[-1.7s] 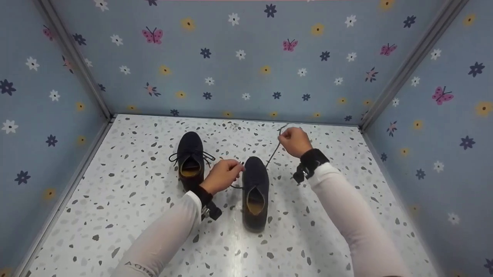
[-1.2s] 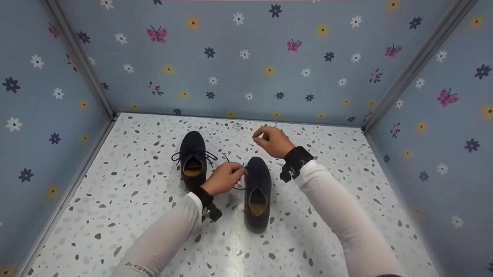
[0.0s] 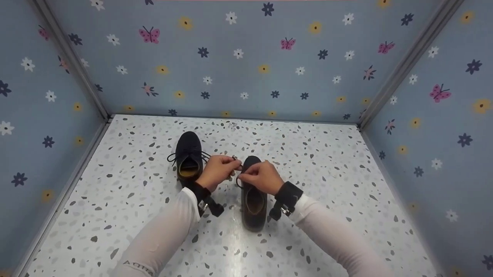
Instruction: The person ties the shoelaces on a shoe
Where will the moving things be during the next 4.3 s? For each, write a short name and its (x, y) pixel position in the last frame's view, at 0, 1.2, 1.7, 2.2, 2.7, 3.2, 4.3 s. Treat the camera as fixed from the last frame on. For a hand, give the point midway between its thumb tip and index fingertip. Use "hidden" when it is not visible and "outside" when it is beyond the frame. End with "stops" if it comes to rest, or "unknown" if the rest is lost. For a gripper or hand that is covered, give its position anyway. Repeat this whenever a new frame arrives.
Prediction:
dark shoelace: (241, 176) (244, 175) (250, 176) (242, 176) (253, 175) (260, 171) (256, 174)
left hand: (236, 160) (237, 157) (236, 162) (232, 155) (238, 170) (250, 190) (243, 180)
right hand: (236, 173) (253, 176) (254, 176) (258, 172) (260, 161) (258, 156) (260, 157)

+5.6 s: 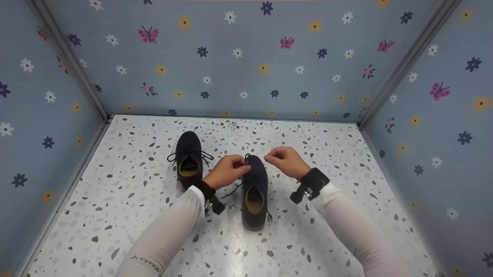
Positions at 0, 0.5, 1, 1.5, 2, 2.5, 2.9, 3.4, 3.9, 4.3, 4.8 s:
dark shoelace: (250, 175) (247, 177) (250, 178) (249, 179) (251, 179) (253, 183) (252, 185) (253, 187) (251, 181) stops
left hand: (243, 165) (240, 167) (239, 167) (238, 171) (239, 175) (243, 184) (242, 189) (244, 192) (239, 173) (244, 171) (245, 176)
right hand: (261, 157) (248, 179) (248, 176) stops

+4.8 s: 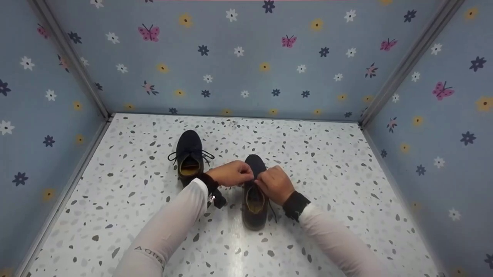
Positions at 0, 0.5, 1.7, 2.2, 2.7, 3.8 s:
left hand: (246, 176) (244, 174) (243, 173) (243, 174) (239, 172) (227, 174)
right hand: (252, 175) (253, 176) (251, 185) (262, 181) (271, 176) (286, 173)

